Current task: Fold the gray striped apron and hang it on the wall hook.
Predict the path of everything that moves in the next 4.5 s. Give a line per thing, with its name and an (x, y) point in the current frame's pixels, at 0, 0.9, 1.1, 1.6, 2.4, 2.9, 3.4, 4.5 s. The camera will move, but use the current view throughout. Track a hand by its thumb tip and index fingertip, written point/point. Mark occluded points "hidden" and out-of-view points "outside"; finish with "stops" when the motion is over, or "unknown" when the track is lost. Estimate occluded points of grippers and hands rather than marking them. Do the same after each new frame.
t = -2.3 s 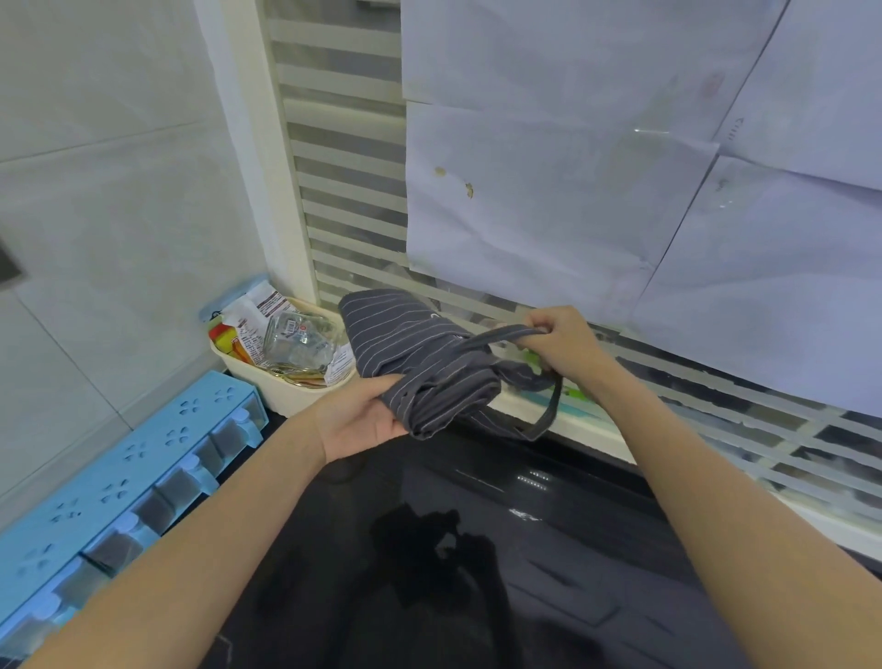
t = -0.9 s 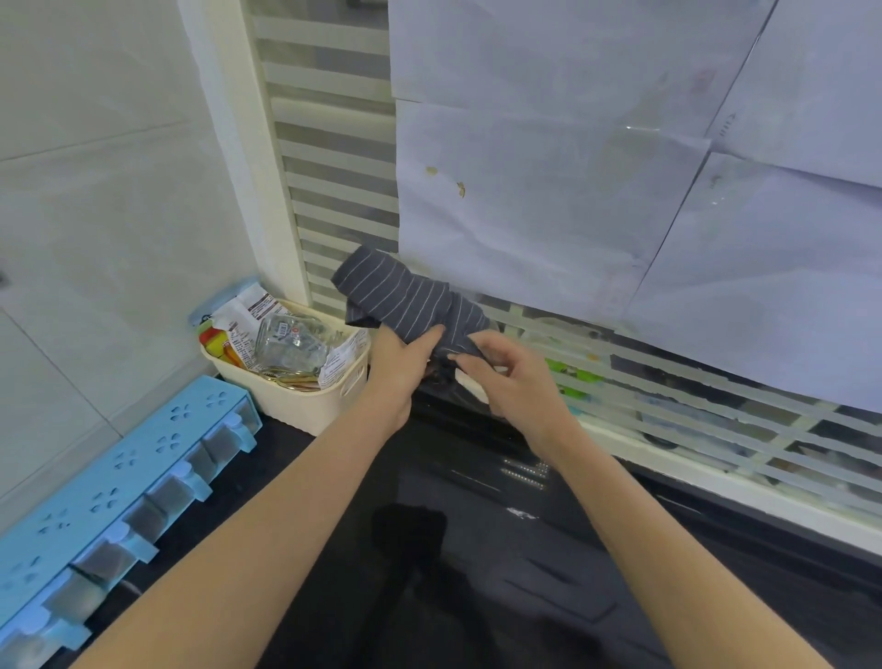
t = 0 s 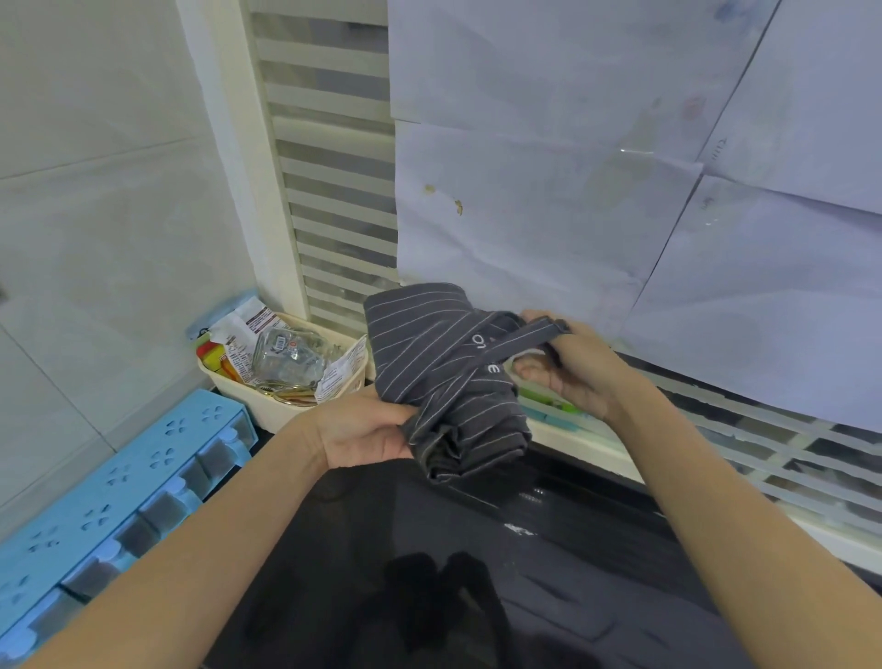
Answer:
gray striped apron: (445, 379) (456, 401) (448, 409) (444, 393) (490, 398) (496, 403) (498, 477) (443, 373)
left hand: (437, 440)/(457, 406) (458, 351)/(469, 373) (447, 372)/(449, 368) (430, 348)/(447, 351) (463, 368)/(460, 380) (470, 338)/(463, 357) (495, 351)/(484, 366) (424, 347)/(437, 338)
right hand: (527, 339)/(511, 322) (427, 392)/(434, 403) (444, 395)/(452, 387) (445, 353)/(454, 345) (483, 357)/(488, 345) (491, 370)/(473, 349) (501, 441)/(479, 418) (548, 281)/(520, 285)

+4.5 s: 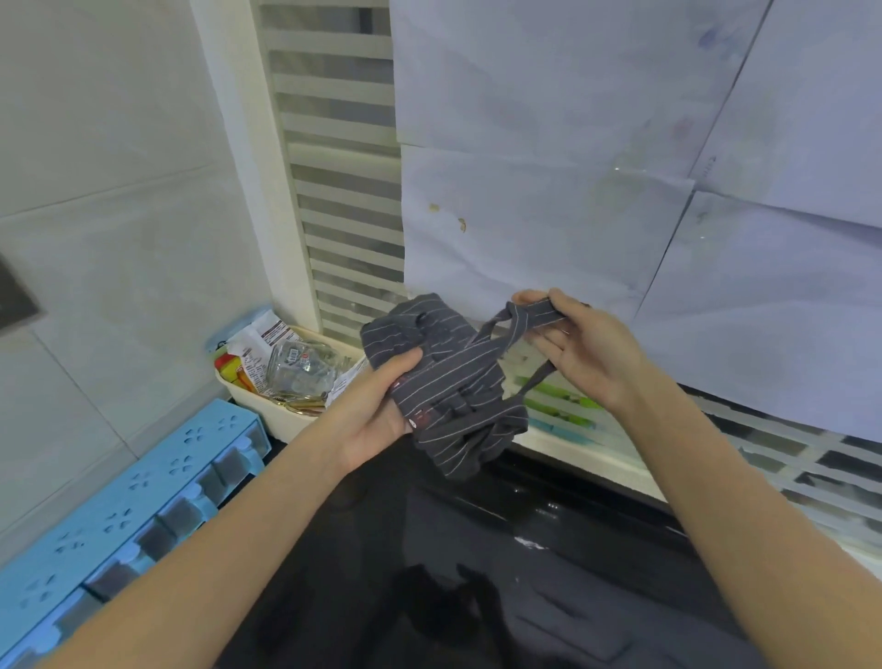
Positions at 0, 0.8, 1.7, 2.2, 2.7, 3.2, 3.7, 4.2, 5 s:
gray striped apron: (445, 383) (431, 361) (245, 201) outside outside outside outside outside outside
left hand: (427, 358)/(440, 350) (402, 316)/(384, 306) (208, 197)/(230, 175) outside outside outside outside outside outside
right hand: (547, 294)/(519, 298) (457, 275)/(433, 289) (414, 98)/(414, 92) outside outside (209, 68)/(200, 72) outside (85, 157)/(79, 145) (85, 167)/(124, 224)

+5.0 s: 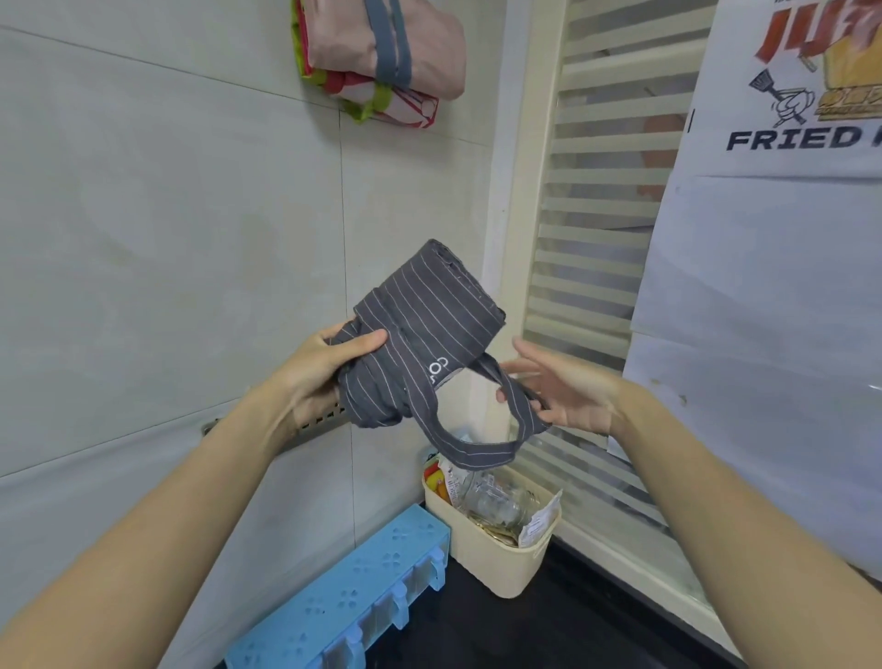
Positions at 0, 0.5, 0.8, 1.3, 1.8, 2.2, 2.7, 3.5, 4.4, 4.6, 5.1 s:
gray striped apron: (418, 337) (404, 340) (416, 344) (447, 394) (466, 365) (491, 395) (461, 440) (464, 434) (448, 371) (469, 366) (514, 329)
left hand: (393, 342)/(394, 325) (383, 340)/(383, 339) (382, 342)/(397, 343) (412, 367)/(409, 350) (421, 352)/(431, 343) (470, 400)/(482, 382) (492, 353)/(494, 360) (469, 354)/(466, 346) (415, 300)/(412, 309) (416, 304)/(412, 338) (440, 332)/(430, 299)
right hand: (496, 358)/(487, 386) (475, 366)/(471, 350) (491, 355)/(474, 365) (495, 360)/(471, 358) (514, 309)/(496, 324) (497, 303)/(484, 329) (461, 318)/(462, 350) (468, 391)/(475, 395) (447, 339)/(453, 334) (471, 333)/(474, 331) (515, 298)/(513, 300)

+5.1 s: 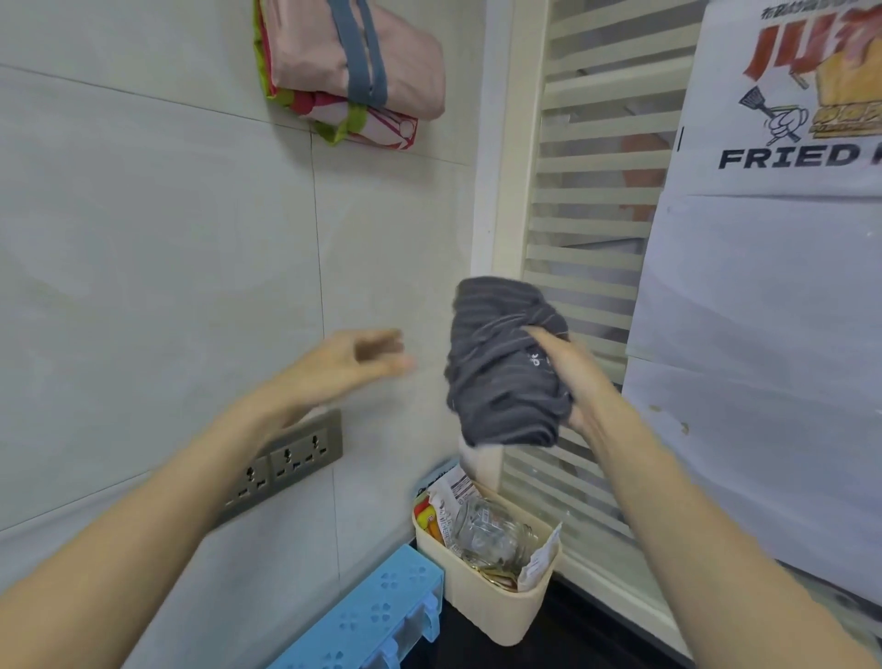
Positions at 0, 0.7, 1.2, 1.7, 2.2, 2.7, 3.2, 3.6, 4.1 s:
gray striped apron: (506, 361) (415, 404) (363, 342) (330, 286) outside outside outside outside outside
left hand: (426, 371)/(414, 330) (367, 371)/(393, 333) (331, 302)/(335, 291) (265, 254)/(299, 221) outside outside outside outside outside
right hand: (506, 328)/(503, 330) (456, 326)/(449, 333) (410, 243)/(424, 276) (373, 147)/(396, 145) outside outside outside outside outside

